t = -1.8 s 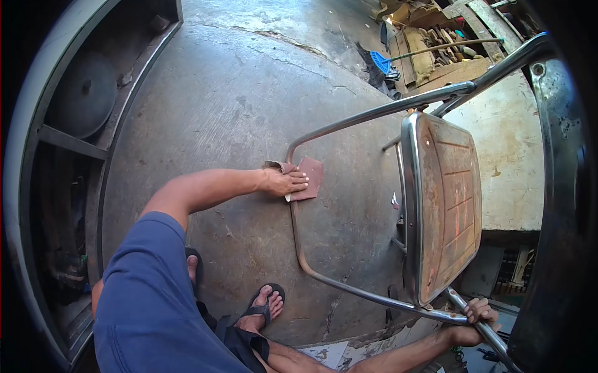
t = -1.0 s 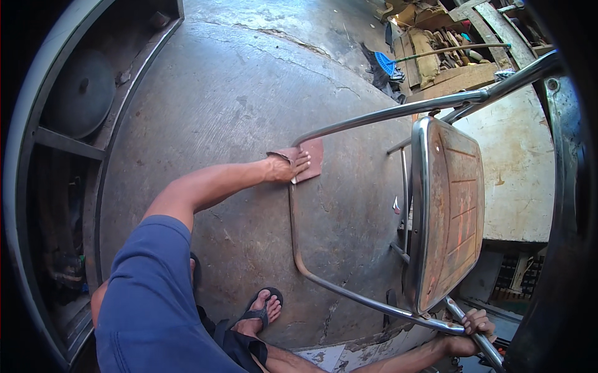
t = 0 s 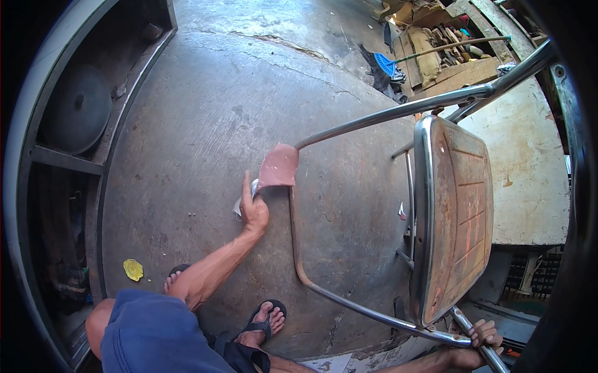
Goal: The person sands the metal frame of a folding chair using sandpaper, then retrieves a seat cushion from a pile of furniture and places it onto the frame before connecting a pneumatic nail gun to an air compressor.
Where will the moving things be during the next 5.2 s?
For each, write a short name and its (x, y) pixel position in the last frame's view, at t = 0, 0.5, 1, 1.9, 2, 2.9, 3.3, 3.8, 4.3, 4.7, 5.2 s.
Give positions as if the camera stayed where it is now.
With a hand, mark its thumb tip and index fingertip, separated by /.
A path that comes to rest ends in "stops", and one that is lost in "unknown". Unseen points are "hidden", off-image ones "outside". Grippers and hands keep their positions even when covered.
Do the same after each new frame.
metal folding chair with rusty seat: (456, 213) (458, 214) (461, 214) (459, 217) (463, 219) (451, 229) (455, 226) (469, 243) (461, 249) (461, 251) (461, 216)
reddish-brown sandpaper sheet: (274, 172) (283, 158) (284, 160) (354, 105) (392, 99) (440, 154) (426, 329) (455, 202) (547, 126) hidden hidden
left hand: (256, 194)/(248, 173) (309, 165)/(305, 177) (307, 156)/(301, 153) (370, 117)/(365, 115) (404, 93)/(393, 113) (431, 202)/(441, 162) (414, 320)/(443, 316) (493, 254)/(499, 236) (567, 197)/(547, 170) unknown
right hand: (499, 355)/(492, 338) (498, 358)/(491, 342) (499, 355)/(486, 344) (499, 345)/(481, 344) (501, 348)/(484, 345) (492, 337)/(485, 336) (490, 336)/(482, 333) (495, 336)/(483, 334) (495, 326)/(481, 324) (497, 327)/(484, 326) (503, 328)/(487, 323)

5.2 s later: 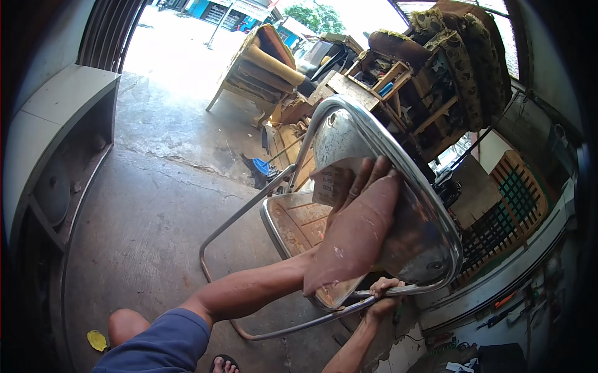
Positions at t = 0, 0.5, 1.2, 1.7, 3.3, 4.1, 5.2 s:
metal folding chair with rusty seat: (308, 238) (319, 244) (328, 251) (317, 241) (271, 243) (272, 219) (242, 207)
reddish-brown sandpaper sheet: (353, 222) (301, 153) (296, 189) (288, 150) (205, 174) (159, 189) (272, 308)
left hand: (385, 191)/(377, 162) (352, 156)/(347, 137) (315, 133)/(330, 139) (318, 146)/(325, 150) (218, 134)/(222, 145) (238, 194)/(240, 184) (237, 305)/(259, 296)
right hand: (406, 283)/(385, 288) (396, 274)/(376, 280) (399, 277)/(378, 282) (395, 272)/(374, 277) (379, 245)/(376, 235) (361, 229)/(358, 219) (319, 344)/(320, 309)

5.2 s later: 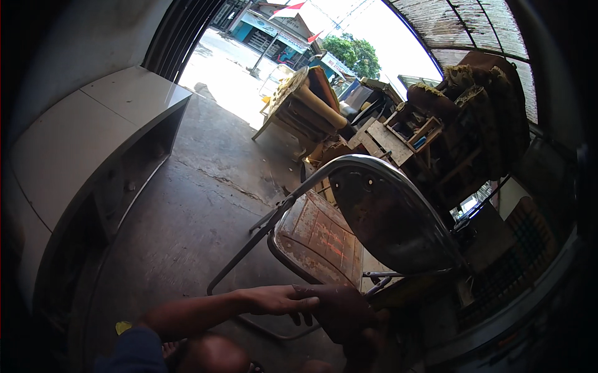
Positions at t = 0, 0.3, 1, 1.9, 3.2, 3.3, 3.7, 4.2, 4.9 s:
metal folding chair with rusty seat: (322, 238) (322, 238) (321, 240) (316, 241) (317, 243) (314, 247) (313, 244) stops
reddish-brown sandpaper sheet: (338, 310) (415, 295) (385, 236) (392, 244) (393, 244) (394, 245) (394, 251) (405, 266) (360, 242)
left hand: (319, 304)/(326, 303) (307, 139)/(319, 149) (332, 162)/(340, 189) (332, 169)/(335, 197) (332, 172)/(336, 199) (330, 174)/(333, 200) (329, 172)/(333, 196) (327, 171)/(331, 195) (330, 176)/(336, 197)
right hand: (369, 336)/(369, 313) (407, 297)/(420, 285) (369, 218)/(376, 192) (375, 244)/(377, 204) (372, 234)/(374, 203) (375, 232)/(373, 199) (375, 243)/(385, 211) (383, 236)/(397, 208) (347, 234)/(376, 211)

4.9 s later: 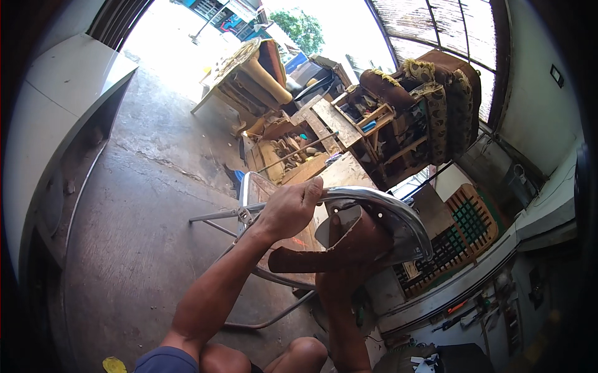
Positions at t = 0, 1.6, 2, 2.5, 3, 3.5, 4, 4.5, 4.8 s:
metal folding chair with rusty seat: (299, 242) (289, 229) (310, 240) (317, 241) (310, 241) (317, 246) (292, 246) (290, 246) (365, 234)
reddish-brown sandpaper sheet: (346, 242) (349, 226) (421, 199) (442, 253) (413, 196) (399, 240) (395, 262) (393, 268) (370, 266)
left hand: (320, 179)/(317, 196) (301, 173)/(303, 192) (300, 170)/(299, 190) (309, 176)/(307, 195) (299, 169)/(304, 187) (257, 160)/(269, 169) (246, 162)/(247, 134) (242, 164)/(241, 136) (298, 198)/(298, 198)
right hand: (330, 233)/(362, 214) (346, 228)/(366, 214) (389, 214)/(406, 196) (419, 243)/(432, 226) (389, 219)/(400, 208) (412, 251)/(400, 241) (391, 262)/(398, 256) (392, 256)/(396, 248) (371, 247)/(387, 236)

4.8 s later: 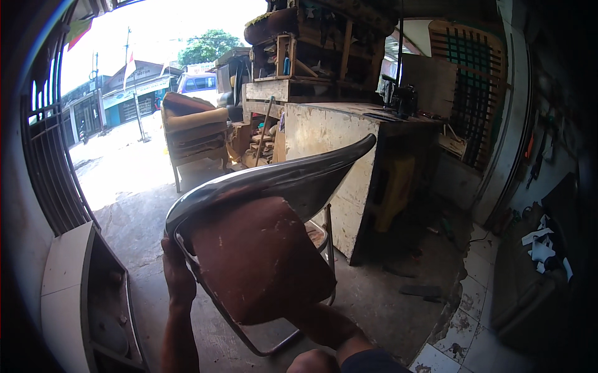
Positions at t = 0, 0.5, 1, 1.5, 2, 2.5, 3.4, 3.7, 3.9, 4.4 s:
metal folding chair with rusty seat: (294, 196) (254, 232) (258, 229) (251, 236) (228, 237) (245, 239) (248, 240) (244, 243) (242, 241) (257, 240)
reddish-brown sandpaper sheet: (262, 256) (337, 252) (334, 240) (327, 252) (280, 251) (363, 238) (352, 249) (350, 266) (349, 254) (324, 264)
left hand: (156, 242)/(180, 230) (278, 249)/(282, 245) (272, 246)/(284, 242) (265, 250)/(280, 250) (270, 253)/(284, 245) (272, 255)/(286, 250) (262, 264)/(274, 259) (260, 267)/(275, 262) (259, 266)/(272, 261) (257, 266)/(269, 262)
right hand: (244, 232)/(259, 201) (278, 250)/(299, 224) (283, 244)/(294, 220) (282, 267)/(287, 242) (292, 259)/(289, 233) (310, 247)/(310, 226) (317, 243)/(332, 224) (318, 244)/(326, 230) (320, 243)/(326, 227) (301, 253)/(314, 226)

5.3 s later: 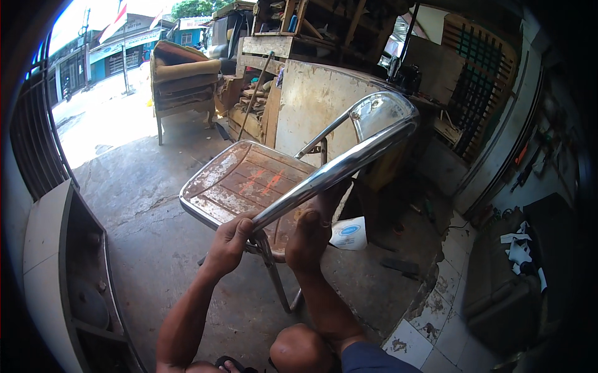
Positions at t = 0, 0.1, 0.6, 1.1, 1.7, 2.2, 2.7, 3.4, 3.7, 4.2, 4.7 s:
metal folding chair with rusty seat: (265, 190) (270, 190) (272, 188) (273, 194) (233, 203) (259, 190) (282, 200) (282, 191) stops
reddish-brown sandpaper sheet: (342, 219) (363, 194) (367, 186) (355, 182) (371, 196) (356, 201) (349, 182) (376, 145) (368, 151) (375, 164) (357, 171)
left hand: (251, 223)/(263, 222) (251, 223)/(263, 222) (247, 222)/(262, 221) (248, 222)/(264, 222) (258, 223)/(269, 223) (251, 222)/(263, 226) (222, 227)/(239, 230) (218, 230)/(230, 231) (218, 229)/(230, 231) (223, 230)/(232, 226) (229, 223)/(244, 224)
right hand: (317, 208)/(322, 184) (331, 196)/(327, 183) (329, 192)/(341, 174) (348, 179)/(350, 166) (354, 181)/(365, 173) (350, 181)/(363, 171) (331, 185)/(339, 172) (356, 140)/(344, 134) (357, 134)/(350, 128) (353, 154)/(338, 145) (342, 166)/(335, 158)

